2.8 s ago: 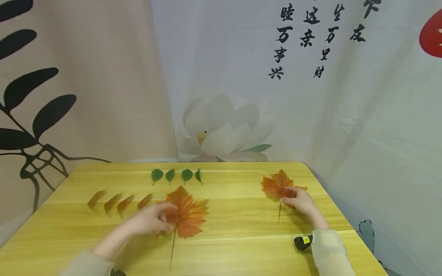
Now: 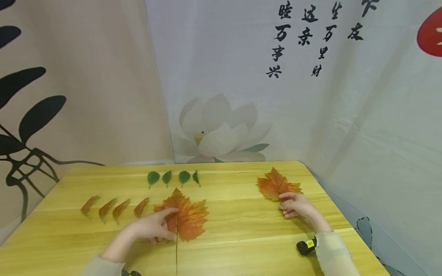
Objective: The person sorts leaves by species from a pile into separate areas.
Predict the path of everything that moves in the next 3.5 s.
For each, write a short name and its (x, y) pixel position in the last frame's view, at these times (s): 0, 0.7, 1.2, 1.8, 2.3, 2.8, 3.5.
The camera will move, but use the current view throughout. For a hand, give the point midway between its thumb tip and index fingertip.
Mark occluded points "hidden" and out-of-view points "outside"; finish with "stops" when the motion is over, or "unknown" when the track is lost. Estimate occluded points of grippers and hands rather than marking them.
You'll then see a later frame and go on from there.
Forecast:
orange maple leaf: (277, 185) (279, 180) (275, 178) (263, 184) (250, 196) (241, 208) (237, 209)
right hand: (275, 201) (275, 198) (271, 200) (261, 209) (249, 221) (240, 231) (236, 235)

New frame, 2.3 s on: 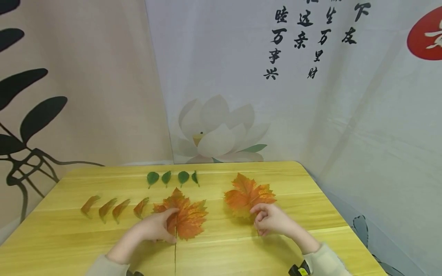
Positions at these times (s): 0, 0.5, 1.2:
orange maple leaf: (248, 195) (239, 207) (236, 208)
right hand: (247, 219) (239, 229) (234, 233)

